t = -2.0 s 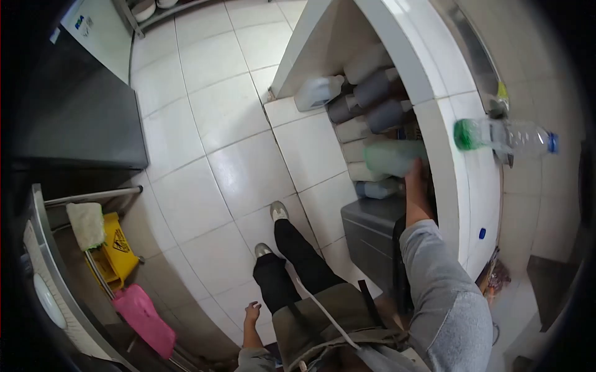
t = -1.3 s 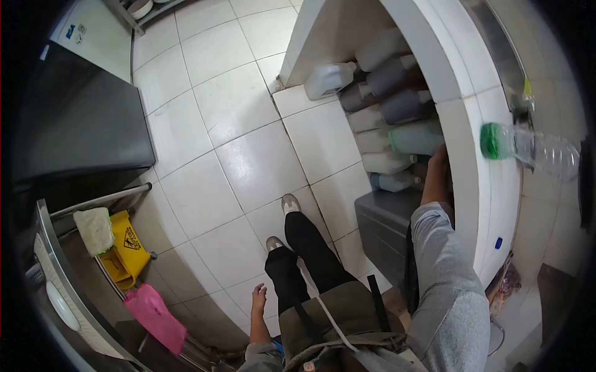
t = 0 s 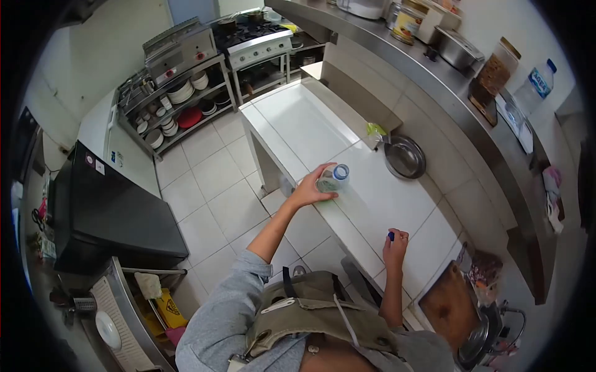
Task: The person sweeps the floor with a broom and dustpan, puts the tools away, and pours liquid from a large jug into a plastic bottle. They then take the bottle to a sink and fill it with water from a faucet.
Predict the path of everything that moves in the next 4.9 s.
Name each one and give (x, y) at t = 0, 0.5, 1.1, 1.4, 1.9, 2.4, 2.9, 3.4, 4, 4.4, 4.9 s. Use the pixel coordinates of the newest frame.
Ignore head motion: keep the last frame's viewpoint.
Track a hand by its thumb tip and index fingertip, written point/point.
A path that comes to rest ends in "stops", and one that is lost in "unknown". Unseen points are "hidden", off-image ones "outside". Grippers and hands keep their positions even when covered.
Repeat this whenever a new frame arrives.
clear plastic bottle: (332, 179) (311, 244) (374, 348) outside outside (475, 355) (477, 342) stops
blue bottle cap: (391, 236) (365, 259) (404, 351) outside outside outside (486, 349) (504, 342) (497, 322) stops
flexible chrome faucet spout: (514, 312) (514, 312) (514, 312) (514, 312) (514, 312) (514, 312) (510, 319) (525, 325) (531, 329) stops
left hand: (337, 197)/(333, 163) (319, 259)/(321, 240) outside/(385, 354) outside outside (474, 371)/(483, 356) (480, 355)/(485, 342) (480, 350)/(486, 336) (475, 352)/(482, 338) stops
right hand: (388, 238)/(392, 228) (370, 257)/(368, 254) outside/(379, 367) outside outside outside (485, 349)/(494, 343) (504, 342)/(513, 334) (507, 315)/(505, 311) stops

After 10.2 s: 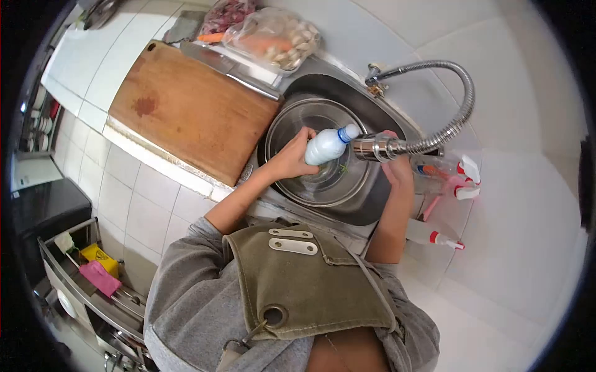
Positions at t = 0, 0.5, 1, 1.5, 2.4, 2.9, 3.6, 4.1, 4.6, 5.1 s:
clear plastic bottle: (325, 147) (326, 158) (325, 158) (341, 167) (335, 166) (333, 166) (333, 167) (334, 159) (329, 142) (330, 160)
blue bottle cap: (391, 131) (397, 156) (398, 175) (360, 179) (357, 178) (357, 177) (357, 176) (355, 168) (352, 157) (365, 136)
left hand: (317, 167)/(315, 135) (332, 173)/(331, 140) (332, 170)/(328, 152) (343, 179)/(346, 155) (340, 169)/(343, 155) (338, 166)/(338, 156) (338, 165)/(336, 154) (335, 176)/(336, 142) (339, 158)/(330, 125) (332, 179)/(330, 144)
right hand: (384, 139)/(383, 134) (394, 152)/(392, 148) (398, 169)/(394, 165) (348, 171)/(349, 162) (344, 168)/(344, 162) (344, 166)/(344, 161) (345, 165)/(345, 159) (335, 163)/(346, 150) (336, 151)/(343, 140) (390, 88)/(385, 83)

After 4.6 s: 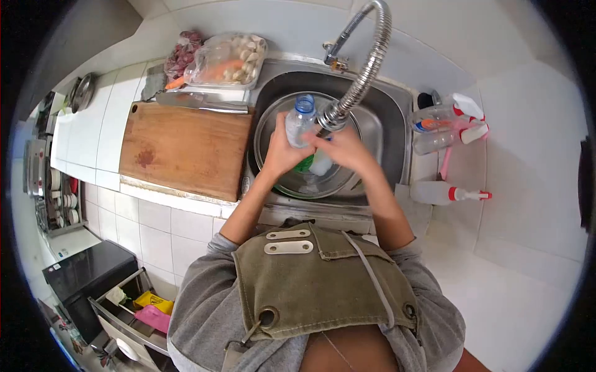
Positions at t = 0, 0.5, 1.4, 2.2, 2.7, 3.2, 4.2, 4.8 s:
clear plastic bottle: (301, 132) (309, 149) stops
blue bottle cap: (329, 139) (337, 113) (348, 78) hidden hidden hidden (349, 79) (355, 71)
left hand: (317, 144)/(295, 116) (317, 166)/(304, 133) stops
right hand: (308, 138)/(316, 125) (346, 58)/(343, 55) (342, 62)/(342, 58) (341, 65)/(341, 59) (341, 66)/(341, 59) (341, 66)/(342, 60) (346, 62)/(340, 60) (347, 55)/(343, 61)

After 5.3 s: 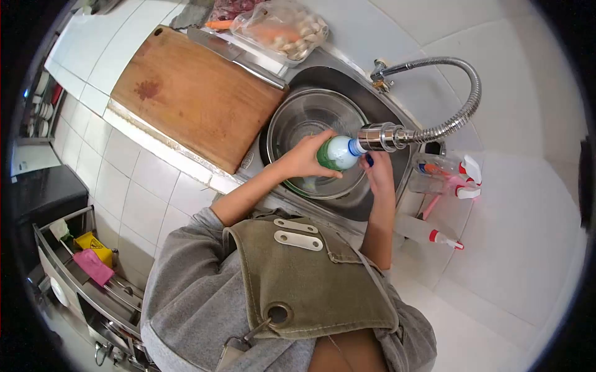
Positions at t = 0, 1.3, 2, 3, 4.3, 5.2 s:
blue bottle cap: (369, 160) (378, 181) (376, 181) (375, 182) (391, 98) (384, 101)
right hand: (371, 143)/(365, 139) (380, 165)/(374, 156) (377, 166)/(371, 156) (376, 167)/(368, 157) (392, 82)/(384, 80) (386, 86)/(386, 83)

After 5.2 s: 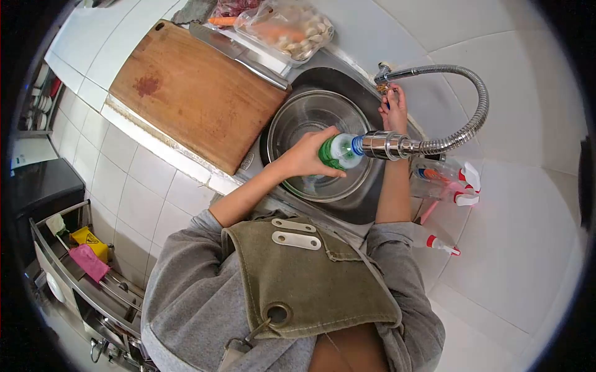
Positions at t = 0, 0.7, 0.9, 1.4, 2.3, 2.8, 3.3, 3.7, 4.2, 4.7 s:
clear plastic bottle: hidden (339, 152) (339, 152) (336, 158) (340, 193) (351, 198) (340, 183) (321, 161) (331, 163) (330, 159)
blue bottle cap: (387, 105) (389, 106) (395, 101) (392, 126) (374, 220) (450, 218) (383, 198) (298, 153) (313, 160) (313, 153)
right hand: (390, 91)/(390, 87) (396, 89)/(391, 86) (399, 85)/(391, 84) (402, 127)/(396, 122) (368, 225)/(374, 201) (439, 242)/(442, 211) (376, 207)/(393, 209) (413, 145)/(410, 147) (386, 88)/(386, 80) (386, 93)/(390, 86)

